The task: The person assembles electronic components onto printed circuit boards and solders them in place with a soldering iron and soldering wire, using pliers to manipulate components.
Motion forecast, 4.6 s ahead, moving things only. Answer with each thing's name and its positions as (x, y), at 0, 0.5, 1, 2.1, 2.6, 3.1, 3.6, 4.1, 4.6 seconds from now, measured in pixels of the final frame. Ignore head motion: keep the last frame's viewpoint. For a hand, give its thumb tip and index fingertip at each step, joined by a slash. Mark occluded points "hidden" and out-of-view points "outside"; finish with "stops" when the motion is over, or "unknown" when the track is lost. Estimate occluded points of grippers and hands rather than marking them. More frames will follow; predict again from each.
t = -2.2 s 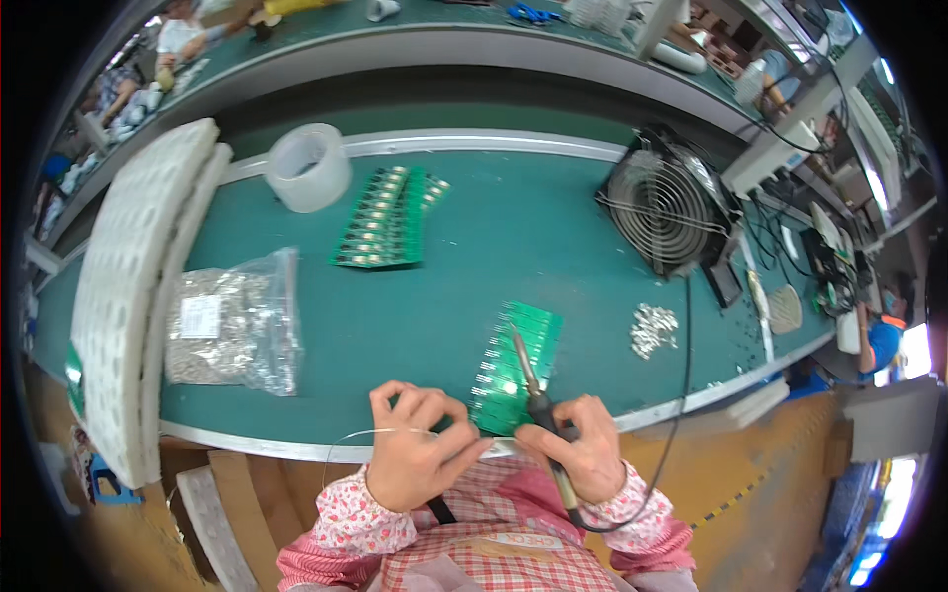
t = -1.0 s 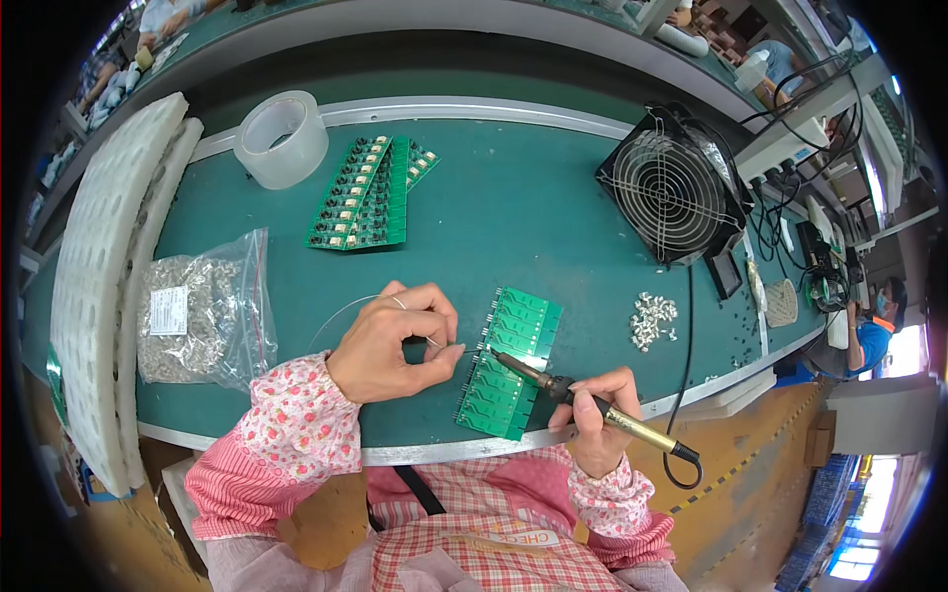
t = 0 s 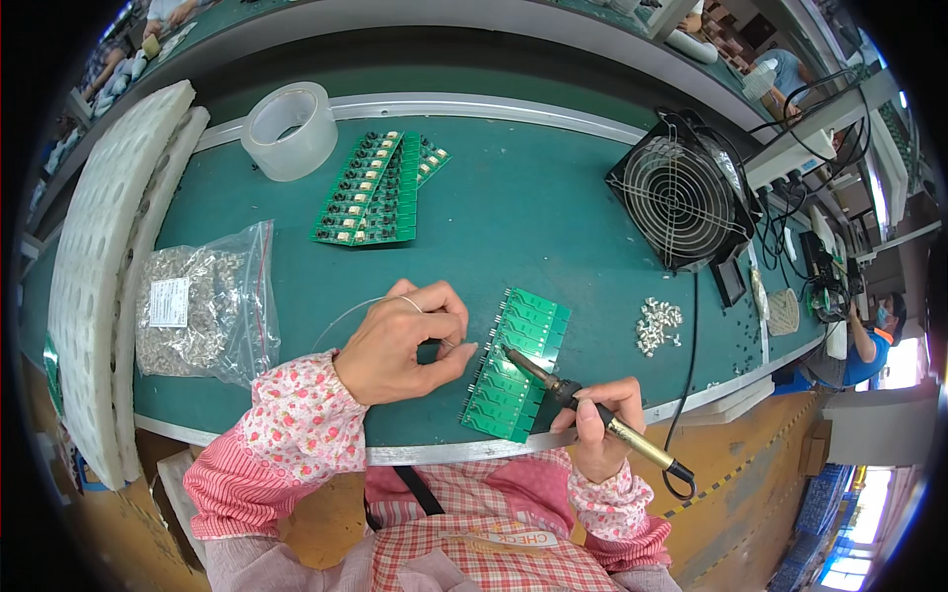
soldering iron: (585, 404) (580, 403) (578, 404) (573, 417) (581, 417) (573, 417) (583, 419) (576, 430) (572, 431)
solder wire: (396, 297) (398, 299) (400, 301) (400, 306) (401, 301) (403, 307) (400, 304) (402, 311) (403, 315)
left hand: (461, 359)/(436, 361) (468, 357)/(436, 360) (465, 356)/(440, 359) (463, 369)/(438, 370) (464, 365)/(441, 367) (468, 366)/(449, 364) (466, 366)/(445, 364) (460, 376)/(449, 372) (465, 380)/(451, 374)
right hand: (576, 402)/(584, 396) (573, 401)/(581, 393) (575, 402)/(582, 394) (569, 413)/(578, 409) (577, 414)/(580, 408) (568, 413)/(575, 408) (578, 416)/(585, 411) (575, 424)/(580, 418) (569, 426)/(575, 419)

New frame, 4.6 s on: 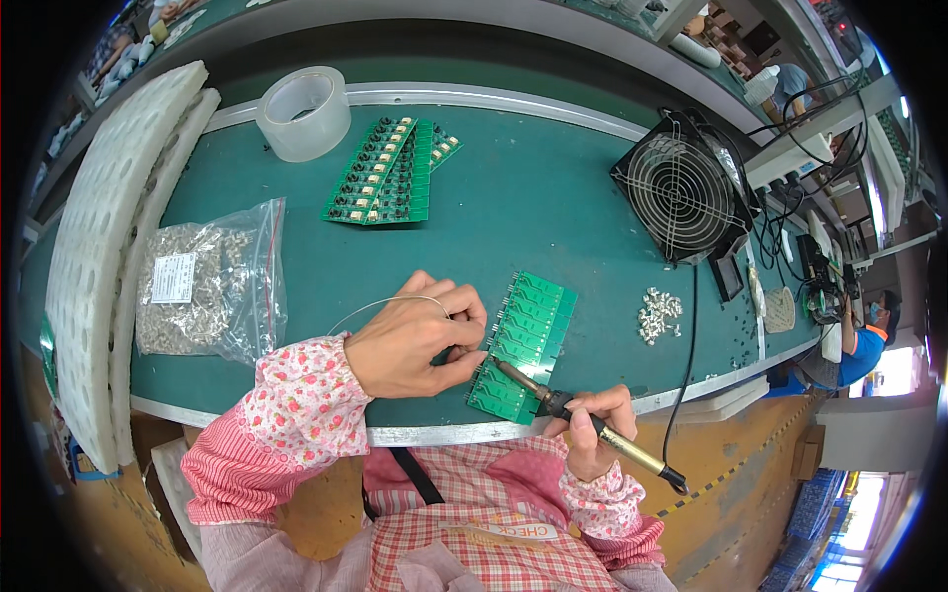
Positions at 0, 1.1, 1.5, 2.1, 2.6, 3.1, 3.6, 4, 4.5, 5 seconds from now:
soldering iron: (576, 414) (574, 413) (580, 412) (574, 422) (571, 424) (572, 424) (572, 421) (572, 422) (582, 431) (551, 433)
solder wire: (412, 296) (413, 301) (406, 296) (409, 308) (409, 311) (408, 310) (412, 313) (412, 315) (387, 377) (395, 433)
left hand: (471, 362)/(459, 355) (477, 361)/(464, 355) (470, 358)/(459, 352) (465, 375)/(460, 370) (467, 376)/(461, 369) (469, 373)/(461, 367) (471, 375)/(463, 369) (471, 374)/(465, 367) (455, 410)/(455, 402) (471, 455)/(457, 454)
right hand: (574, 409)/(579, 403) (572, 409)/(577, 404) (577, 409)/(582, 404) (578, 418)/(582, 413) (573, 421)/(577, 414) (574, 419)/(578, 414) (574, 416)/(577, 411) (571, 416)/(576, 412) (562, 434)/(569, 425) (528, 450)/(533, 442)

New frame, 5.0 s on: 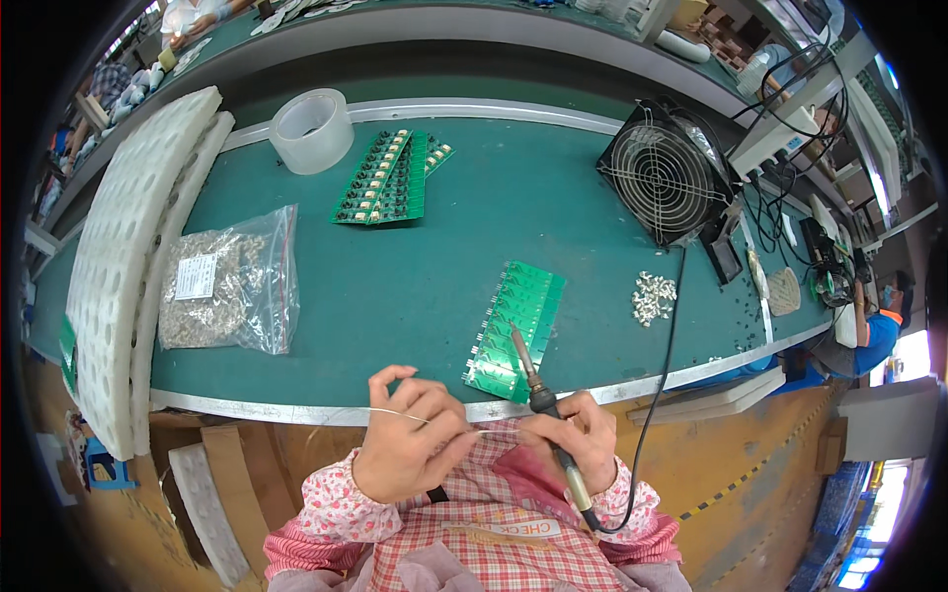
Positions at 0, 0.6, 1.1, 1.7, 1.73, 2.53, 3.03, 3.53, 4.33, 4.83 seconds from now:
soldering iron: (548, 413) (572, 410) (566, 408) (563, 411) (563, 411) (564, 409) (572, 409) (568, 417) stops
solder wire: (397, 413) (356, 351) (356, 353) (359, 357) (359, 357) (363, 358) (360, 362) stops
left hand: (470, 435)/(455, 433) (440, 376)/(425, 383) (444, 377)/(428, 383) (446, 379)/(433, 384) (446, 380)/(433, 385) (456, 373)/(445, 373) (444, 373)/(432, 380) (450, 382)/(435, 388) (453, 382)/(443, 383) (457, 381)/(444, 384)
right hand: (528, 432)/(530, 421) (573, 402)/(578, 399) (563, 402)/(572, 402) (567, 403)/(572, 404) (567, 403)/(572, 404) (563, 403)/(570, 401) (574, 399)/(577, 399) (570, 407)/(572, 407) stops

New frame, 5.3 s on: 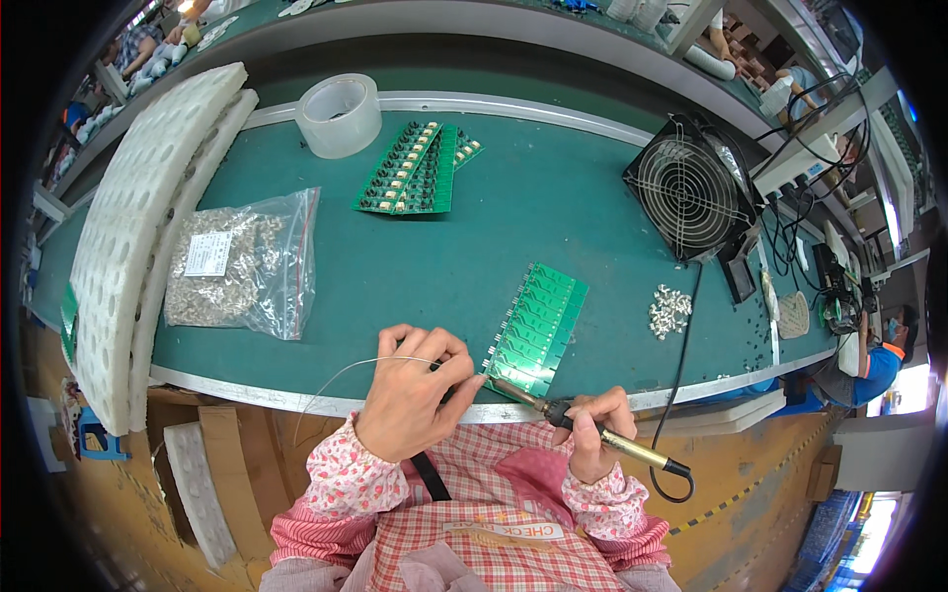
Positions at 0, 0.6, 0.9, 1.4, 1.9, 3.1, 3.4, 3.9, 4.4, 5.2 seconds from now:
soldering iron: (578, 422) (585, 416) (581, 410) (580, 331) (604, 335) (613, 340) (608, 348) (608, 351) (602, 370) (722, 455)
solder wire: (381, 358) (416, 396) (430, 407) (418, 405) (350, 385) (321, 244) hidden hidden hidden (287, 212)
green circuit board panel: (536, 333) (536, 333) (536, 333) (518, 332) (500, 342) (437, 263) (120, 215) (64, 280) (71, 315) (69, 305)
left hand: (473, 378)/(461, 379) (482, 407)/(479, 411) (510, 425)/(498, 423) (523, 407)/(502, 401) (455, 372)/(429, 360) (360, 298)/(364, 280) (125, 262)/(128, 261) (72, 284)/(74, 286) (79, 306)/(85, 305) (379, 152)/(369, 160)
right hand: (578, 411)/(581, 414) (566, 429)/(575, 415) (548, 431)/(556, 418) (544, 350)/(568, 308) (566, 350)/(591, 313) (571, 346)/(607, 311) (577, 345)/(603, 310) (586, 341)/(607, 308) (579, 348)/(602, 314) (694, 453)/(703, 440)

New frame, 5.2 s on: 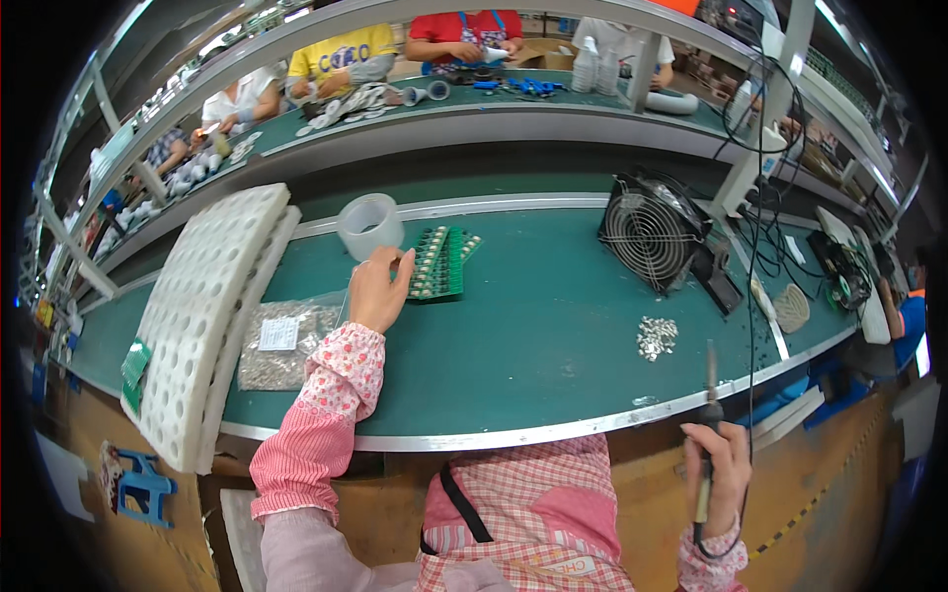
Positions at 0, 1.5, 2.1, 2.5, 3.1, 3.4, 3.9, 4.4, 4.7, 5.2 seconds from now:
soldering iron: (709, 432) (749, 275) stops
solder wire: (345, 300) (470, 274) (507, 275) hidden hidden hidden (454, 355) (454, 346) (446, 338) (449, 337)
green circuit board panel: (425, 263) (485, 311) (562, 346) (525, 346) (520, 328) (521, 325) (528, 336) (522, 332) (516, 333) (521, 341)
left hand: (409, 253)/(402, 259) (479, 313)/(474, 287) (510, 317)/(524, 290) (532, 367)/(534, 358) (534, 334)/(534, 323) (539, 332)/(536, 326) (550, 336)/(546, 332) (544, 334)/(540, 320) (533, 320)/(526, 305) (537, 322)/(526, 307)
right hand: (695, 445)/(694, 427) (710, 310)/(708, 297) (613, 368)/(607, 360) (589, 325)/(589, 305) (641, 345)/(647, 335) (649, 342)/(657, 337) (631, 344)/(634, 338) (559, 308)/(551, 307) (553, 297)/(545, 296) (548, 302)/(541, 302)

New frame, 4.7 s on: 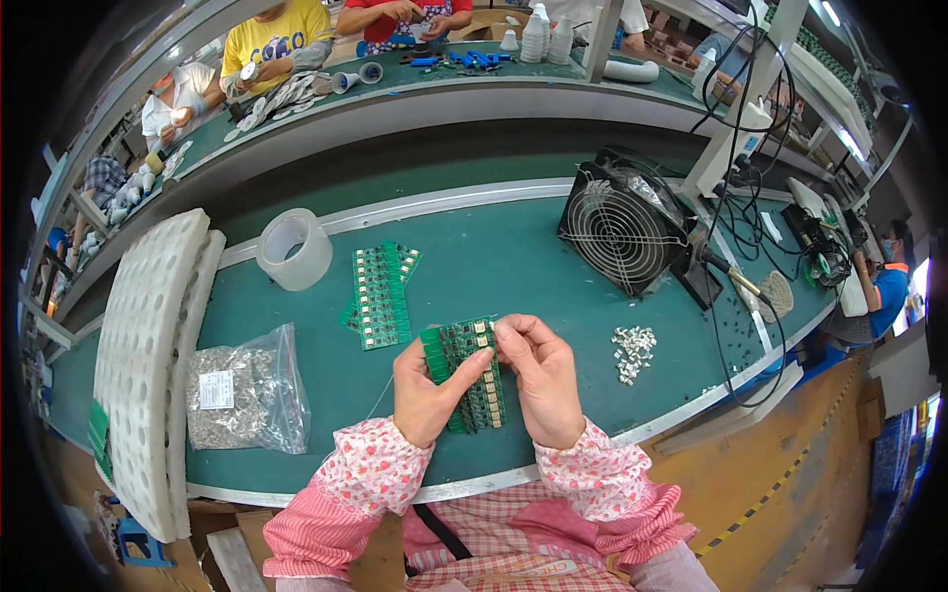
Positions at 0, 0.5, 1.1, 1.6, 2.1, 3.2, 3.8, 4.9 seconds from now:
solder wire: (385, 389) (388, 389) (401, 390) (390, 398) (401, 392) (403, 386) (403, 383) (395, 384)
green circuit board panel: (465, 376) (471, 387) (479, 398) (460, 383) (473, 389) (475, 387) (472, 386) (468, 384)
small metal component: hidden hidden hidden (612, 331) (507, 348) hidden hidden hidden
small metal component: hidden hidden hidden hidden hidden hidden (594, 336) (494, 345)
left hand: (484, 356)/(474, 336) (489, 358)/(474, 340) (502, 374)/(486, 350) (480, 362)/(476, 350) (495, 369)/(490, 356) (494, 366)/(485, 354) (497, 367)/(487, 353) (487, 364)/(481, 349)
right hand: (505, 329)/(495, 326) (499, 334)/(491, 332) (508, 344)/(500, 344) (616, 346)/(622, 336) (516, 353)/(511, 353) (622, 328)/(637, 323) (600, 344)/(610, 338) (501, 349)/(493, 351)

